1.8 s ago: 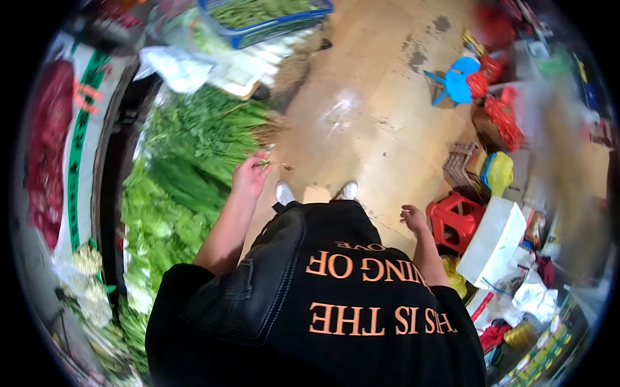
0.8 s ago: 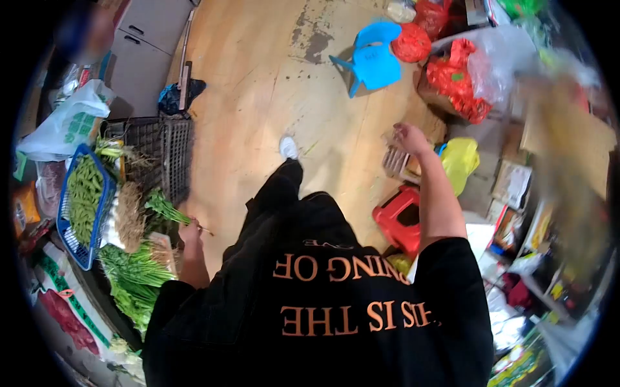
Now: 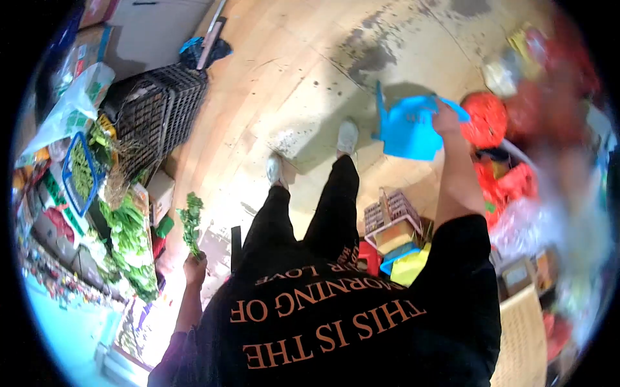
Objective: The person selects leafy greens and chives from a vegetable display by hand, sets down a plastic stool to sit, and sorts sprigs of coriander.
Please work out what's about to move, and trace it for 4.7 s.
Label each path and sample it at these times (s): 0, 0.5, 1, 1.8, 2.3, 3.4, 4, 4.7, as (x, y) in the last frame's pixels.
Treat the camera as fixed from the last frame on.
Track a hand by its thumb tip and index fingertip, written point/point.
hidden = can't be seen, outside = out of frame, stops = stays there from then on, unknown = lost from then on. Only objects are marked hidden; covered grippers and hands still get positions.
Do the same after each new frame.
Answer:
coriander sprig: (192, 229) (212, 241) (222, 270) (223, 295) (216, 299) (203, 286) (186, 286) (168, 280)
small blue plastic stool with backrest: (415, 126) (409, 132) (376, 126) (189, 194) (189, 193) (200, 207) (191, 222) (191, 222)
left hand: (205, 258)/(203, 256) (227, 272)/(225, 268) (237, 292)/(237, 289) (233, 301)/(235, 300) (223, 303)/(223, 302) (211, 294)/(210, 293) (196, 291)/(195, 290) (174, 281)/(173, 280)
right hand: (435, 113)/(437, 96) (435, 110)/(436, 106) (377, 151)/(382, 144) (174, 215)/(177, 205) (179, 199)/(182, 194) (215, 212)/(219, 204) (204, 258)/(207, 254) (156, 259)/(157, 254)

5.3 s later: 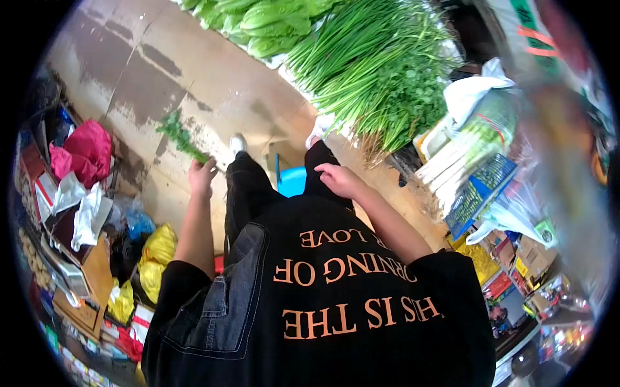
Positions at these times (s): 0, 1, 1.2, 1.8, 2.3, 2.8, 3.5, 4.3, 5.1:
coriander sprig: (184, 141) (291, 115) (293, 114) (292, 107) (286, 110) (278, 118) (299, 146) (270, 125) (276, 124)
small blue plastic stool with backrest: (292, 181) (286, 184) (290, 183) (300, 180) (303, 176) (275, 165) hidden hidden hidden
left hand: (213, 160)/(209, 155) (275, 178)/(277, 173) (280, 174)/(281, 170) (288, 170)/(289, 172) (290, 171)/(292, 170) (290, 162)/(293, 158) (314, 160)/(315, 158) (279, 136)/(281, 129) (285, 134)/(285, 130)
right hand: (323, 178)/(318, 171) (293, 135)/(293, 136) (295, 136)/(295, 136) (294, 129)/(294, 128) (288, 132)/(288, 131) (295, 142)/(294, 137) (316, 163)/(315, 150) (366, 176)/(364, 172) (386, 172)/(386, 169)

